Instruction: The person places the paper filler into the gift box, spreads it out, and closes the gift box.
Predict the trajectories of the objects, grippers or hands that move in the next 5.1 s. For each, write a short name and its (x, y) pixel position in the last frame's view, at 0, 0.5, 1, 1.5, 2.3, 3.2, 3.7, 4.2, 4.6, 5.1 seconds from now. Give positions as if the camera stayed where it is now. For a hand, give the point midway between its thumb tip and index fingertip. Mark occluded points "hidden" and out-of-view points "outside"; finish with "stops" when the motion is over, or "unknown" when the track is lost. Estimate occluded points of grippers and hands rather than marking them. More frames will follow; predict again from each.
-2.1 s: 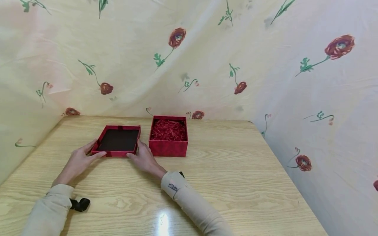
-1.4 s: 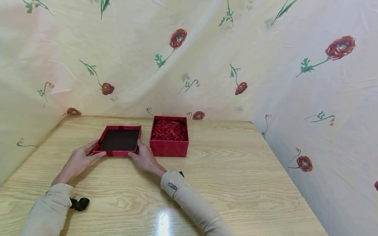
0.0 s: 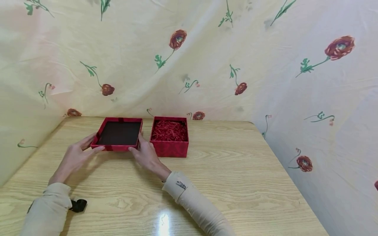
red gift box lid with ribbon bow: (119, 134) (118, 130) (122, 126) (131, 123) (145, 121) (159, 121) (165, 121) (167, 121) (167, 121) (168, 116)
left hand: (105, 139) (105, 135) (108, 131) (119, 128) (135, 127) (150, 127) (155, 127) (157, 126) (158, 126) (158, 123)
right hand: (140, 138) (139, 134) (142, 130) (153, 128) (169, 128) (183, 129) (188, 128) (189, 128) (190, 128) (191, 122)

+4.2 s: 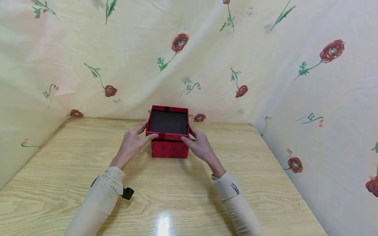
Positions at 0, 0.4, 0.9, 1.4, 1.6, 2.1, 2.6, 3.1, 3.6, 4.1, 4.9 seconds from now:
red gift box lid with ribbon bow: (168, 123) (169, 122) (169, 118) (171, 111) (171, 110) (171, 106) (173, 108) (169, 111) (170, 116) (170, 118) (171, 122)
left hand: (159, 128) (160, 128) (160, 124) (160, 120) (160, 116) (159, 108) (157, 110) (159, 110) (160, 119) (161, 123) (163, 128)
right hand: (190, 129) (191, 129) (192, 124) (193, 116) (192, 115) (194, 110) (199, 109) (194, 114) (194, 120) (194, 123) (194, 128)

